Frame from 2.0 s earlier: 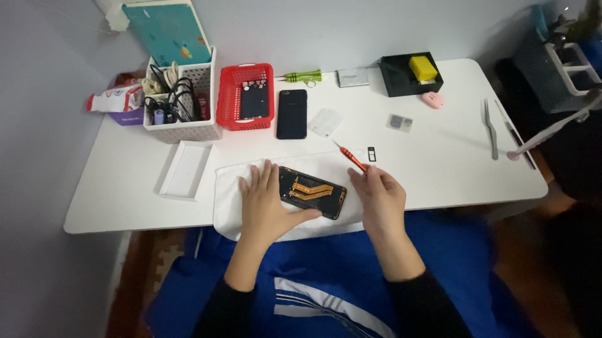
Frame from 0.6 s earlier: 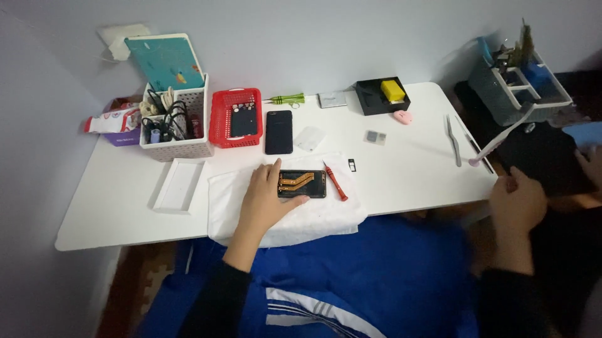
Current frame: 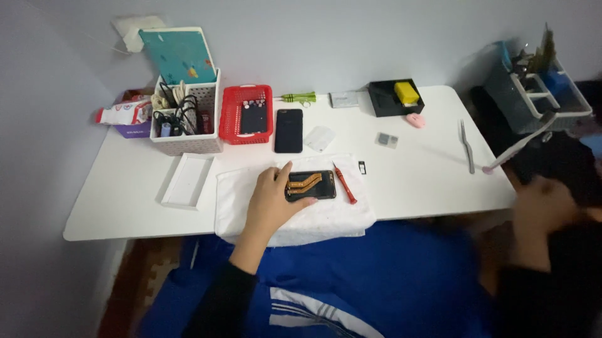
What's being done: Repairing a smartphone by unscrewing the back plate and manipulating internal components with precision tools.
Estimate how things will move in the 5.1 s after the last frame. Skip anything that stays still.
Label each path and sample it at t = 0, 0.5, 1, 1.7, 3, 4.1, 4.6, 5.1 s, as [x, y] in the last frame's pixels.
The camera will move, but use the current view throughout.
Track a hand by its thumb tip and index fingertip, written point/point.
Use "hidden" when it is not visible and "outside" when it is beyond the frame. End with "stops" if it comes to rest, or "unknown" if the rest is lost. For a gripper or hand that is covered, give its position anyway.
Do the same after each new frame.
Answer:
thin black-handled pry tool: [446, 194] [397, 234] [412, 172] [396, 166] [381, 174] stops
left hand: [315, 199]/[288, 162] [341, 223]/[339, 199] [368, 204]/[360, 191] [370, 208]/[373, 196] [312, 196]/[289, 169] stops
right hand: [540, 178]/[541, 181] [409, 243]/[406, 244] [413, 165]/[398, 168] [407, 161]/[395, 162] [377, 165]/[371, 172] stops

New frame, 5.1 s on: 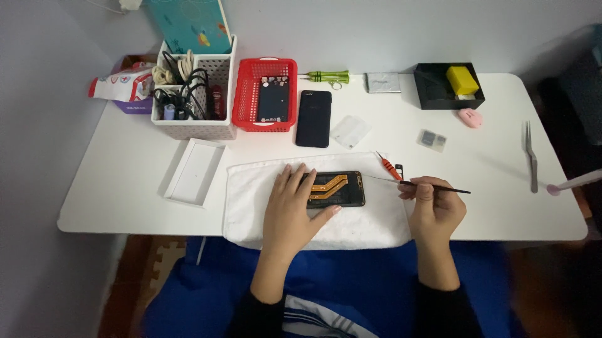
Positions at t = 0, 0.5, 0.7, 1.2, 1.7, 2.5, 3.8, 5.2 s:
right hand: [421, 179]/[411, 182] [422, 178]/[411, 184] [421, 179]/[410, 184] [429, 179]/[416, 183] stops

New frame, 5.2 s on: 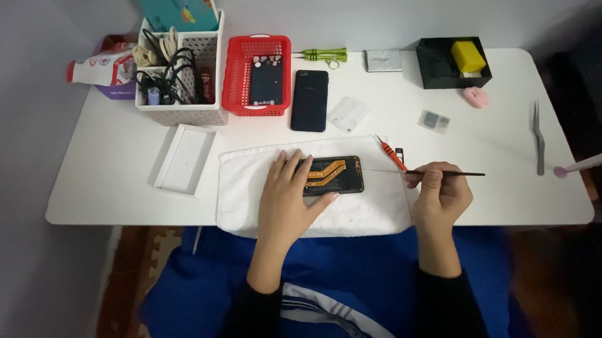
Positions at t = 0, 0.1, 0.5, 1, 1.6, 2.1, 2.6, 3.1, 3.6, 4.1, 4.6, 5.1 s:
right hand: [433, 163]/[419, 171] [435, 164]/[420, 172] [433, 164]/[419, 172] [435, 165]/[420, 173] [435, 166]/[420, 172] [434, 165]/[420, 173] [434, 165]/[419, 172] [439, 165]/[423, 172] [449, 168]/[428, 175] [432, 168]/[416, 176] stops

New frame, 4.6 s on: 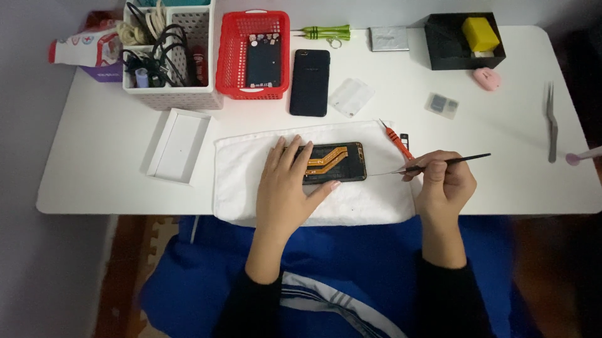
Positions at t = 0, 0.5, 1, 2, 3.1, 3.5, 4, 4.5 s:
right hand: [437, 156]/[419, 165] [441, 155]/[422, 164] [442, 155]/[424, 163] [448, 154]/[426, 162] [449, 154]/[427, 163] [447, 155]/[427, 163] [446, 154]/[426, 164] [442, 155]/[423, 164]

